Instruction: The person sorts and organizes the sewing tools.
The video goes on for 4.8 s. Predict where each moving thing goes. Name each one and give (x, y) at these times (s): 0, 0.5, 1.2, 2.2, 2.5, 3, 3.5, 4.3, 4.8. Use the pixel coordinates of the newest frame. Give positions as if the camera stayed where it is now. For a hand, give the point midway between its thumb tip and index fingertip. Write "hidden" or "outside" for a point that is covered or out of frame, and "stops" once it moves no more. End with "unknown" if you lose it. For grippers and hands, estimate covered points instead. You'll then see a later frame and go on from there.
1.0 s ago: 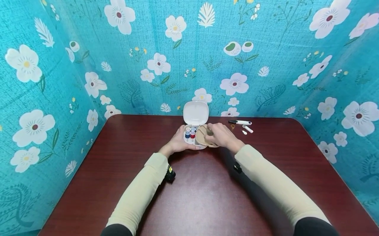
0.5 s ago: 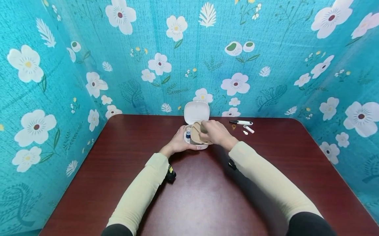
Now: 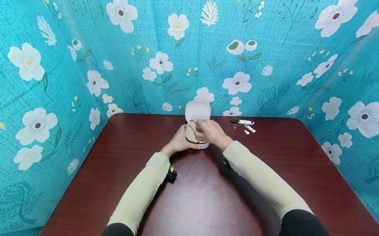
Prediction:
right hand: (201, 131) (200, 132) (199, 133) (199, 133) (199, 134) (199, 135) (203, 139) (212, 144) (222, 138)

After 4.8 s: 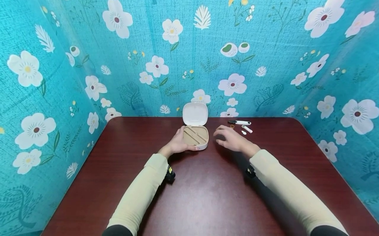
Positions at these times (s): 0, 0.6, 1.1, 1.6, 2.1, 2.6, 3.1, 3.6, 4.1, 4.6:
small gold safety pins: (232, 127) (232, 127) (231, 127) (230, 128) (227, 131) (221, 133) (217, 134) (213, 132) (208, 130) (203, 131)
right hand: (218, 139) (233, 128) (235, 125) (233, 126) (230, 129) (224, 132) (220, 133) (215, 131) (210, 129) (205, 129)

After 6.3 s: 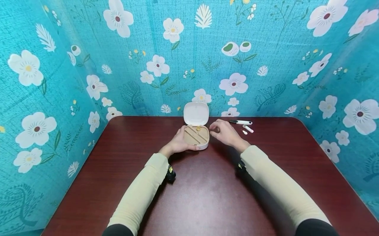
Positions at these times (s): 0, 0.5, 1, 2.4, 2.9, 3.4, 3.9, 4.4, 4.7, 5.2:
small white needle threader: (245, 132) hidden hidden (243, 132) (241, 133) (241, 134) (236, 134) (227, 134) (223, 133) (212, 134)
right hand: (213, 131) (224, 134) (232, 136) (246, 130) (244, 132) (245, 134) (240, 133) (231, 132) (226, 132) (215, 132)

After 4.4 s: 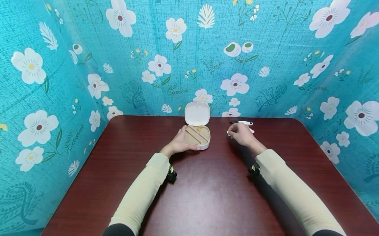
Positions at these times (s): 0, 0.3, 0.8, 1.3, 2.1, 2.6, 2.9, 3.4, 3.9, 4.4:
small white needle threader: (229, 134) (224, 133) (213, 134) (208, 133) (205, 133) stops
right hand: (232, 133) (227, 132) (217, 132) (211, 131) (209, 133) (214, 134) (220, 134) (231, 134) (244, 131) (253, 128)

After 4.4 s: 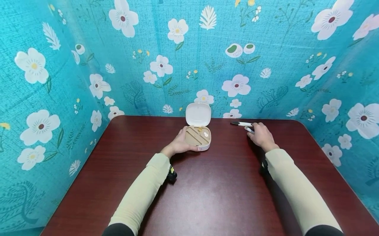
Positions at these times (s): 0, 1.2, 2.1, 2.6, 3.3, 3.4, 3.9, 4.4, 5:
white needle tube: (249, 130) (238, 133) (225, 136) (217, 139) (210, 140) (209, 139) (200, 139) (193, 139) (191, 139)
right hand: (254, 129) (243, 135) (231, 138) (223, 142) (217, 143) (216, 142) (207, 141) (199, 141) (196, 141)

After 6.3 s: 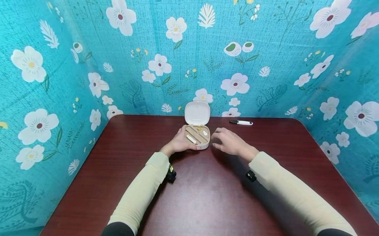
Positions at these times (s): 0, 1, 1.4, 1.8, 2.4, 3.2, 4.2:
black and white thread snips: (241, 123) (241, 123) (239, 123) (240, 125) (241, 129) (225, 131) (204, 128)
right hand: (215, 142) (242, 122) (244, 125) (247, 128) (246, 130) (229, 132) (208, 130)

